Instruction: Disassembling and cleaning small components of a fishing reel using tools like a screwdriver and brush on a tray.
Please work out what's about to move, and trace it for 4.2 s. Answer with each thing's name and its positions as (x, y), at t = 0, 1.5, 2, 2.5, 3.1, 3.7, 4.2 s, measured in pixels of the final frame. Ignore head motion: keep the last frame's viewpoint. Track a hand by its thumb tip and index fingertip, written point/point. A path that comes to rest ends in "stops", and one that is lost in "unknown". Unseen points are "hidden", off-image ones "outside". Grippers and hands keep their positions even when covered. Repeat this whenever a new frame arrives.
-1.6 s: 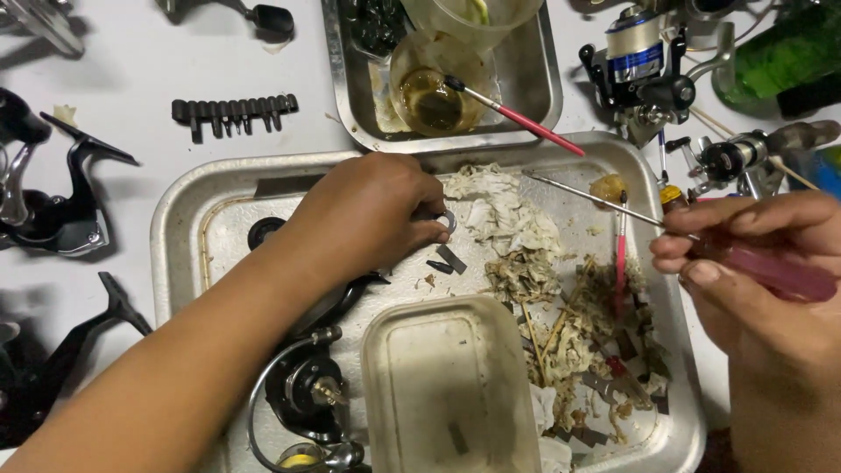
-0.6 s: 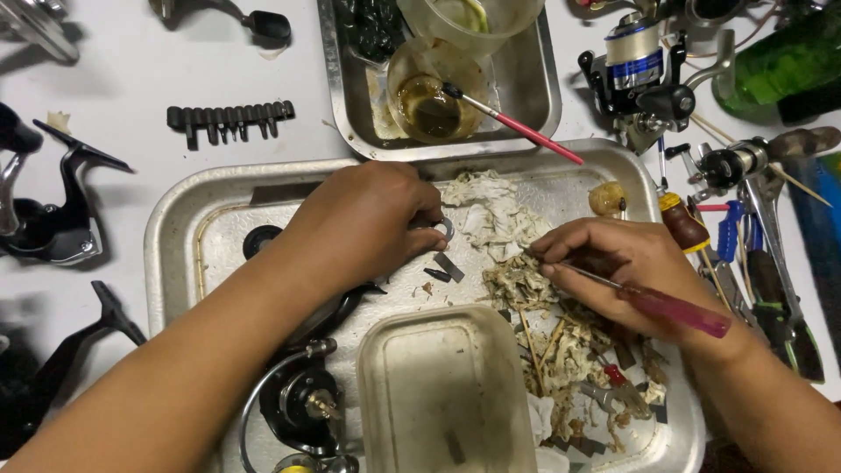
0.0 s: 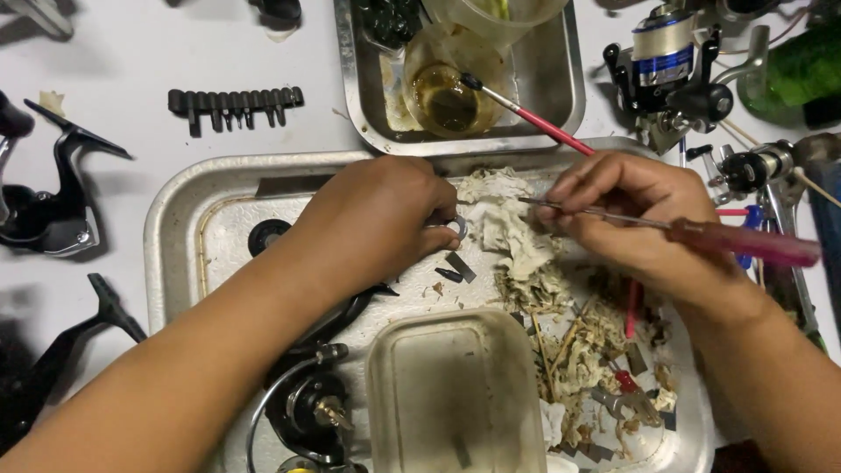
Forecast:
screwdriver with translucent red handle: (675, 230) (583, 217) (581, 211) (580, 212) (580, 225) stops
left hand: (454, 245)/(439, 225) (452, 248)/(438, 227) (452, 244)/(444, 214) (452, 241)/(445, 225) (450, 238)/(442, 234) (437, 238)/(421, 247) (440, 237)/(444, 234)
right hand: (571, 218)/(571, 217) (491, 228)/(502, 223) (503, 218)/(507, 218) (502, 217)/(508, 222) (498, 224)/(516, 229) (487, 220)/(508, 231) (485, 220)/(511, 233)

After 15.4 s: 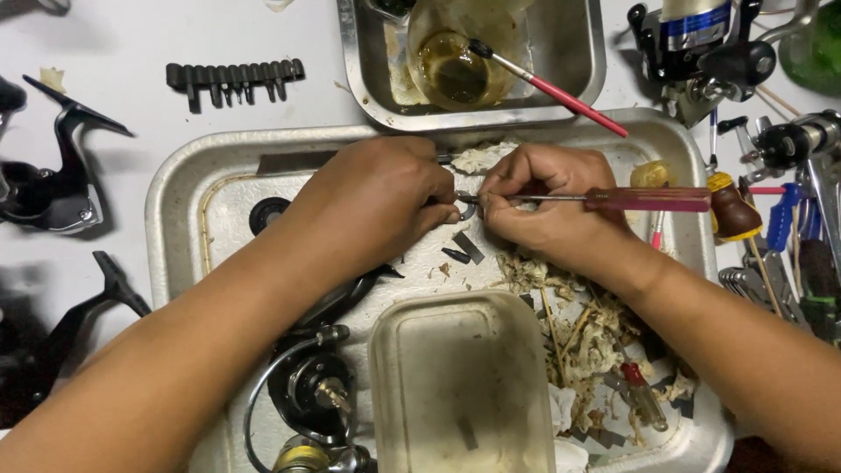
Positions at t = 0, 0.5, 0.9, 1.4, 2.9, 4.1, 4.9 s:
screwdriver with translucent red handle: (587, 198) (591, 200) (586, 209) (582, 213) (624, 195) (596, 200) (595, 204)
left hand: (451, 215)/(437, 213) (452, 216)/(441, 212) (449, 214)/(434, 214) (452, 217)/(433, 213) (459, 231)/(437, 199) (451, 217)/(433, 213) (450, 215)/(434, 214)
right hand: (489, 203)/(502, 205) (490, 200)/(503, 205) (490, 202)/(500, 210) (482, 200)/(502, 215) (514, 179)/(533, 188) (488, 202)/(508, 215) (491, 203)/(506, 219)

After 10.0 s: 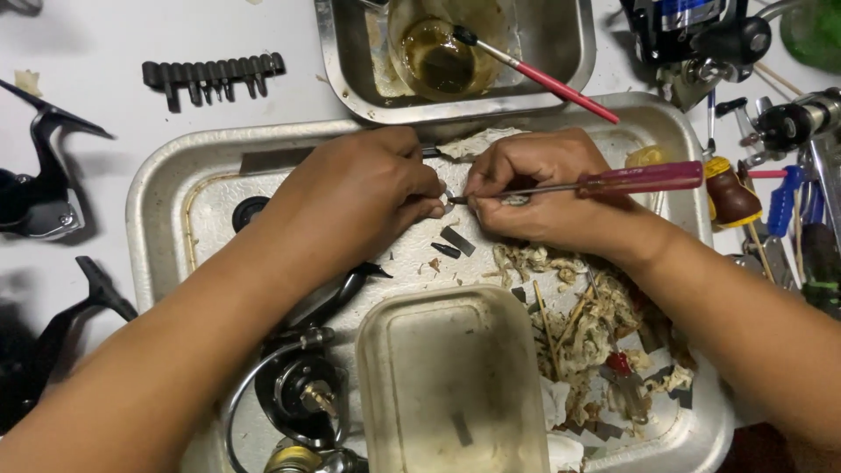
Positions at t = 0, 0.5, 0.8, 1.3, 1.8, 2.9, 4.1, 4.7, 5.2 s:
screwdriver with translucent red handle: (580, 187) (582, 184) (582, 187) (580, 182) (581, 184) (584, 191) (598, 180) (608, 196) (607, 201)
left hand: (436, 211)/(426, 207) (433, 206)/(423, 209) (433, 208)/(419, 209) (432, 208)/(418, 208) (433, 208)/(421, 207) (429, 204)/(418, 209) (436, 205)/(430, 195) (438, 221)/(424, 195) (432, 228)/(440, 190)
right hand: (476, 201)/(497, 208) (480, 200)/(506, 209) (478, 200)/(500, 210) (476, 196)/(492, 203) (476, 198)/(496, 205) (478, 203)/(500, 214) (489, 193)/(515, 197) (492, 183)/(513, 186) (483, 191)/(507, 197)

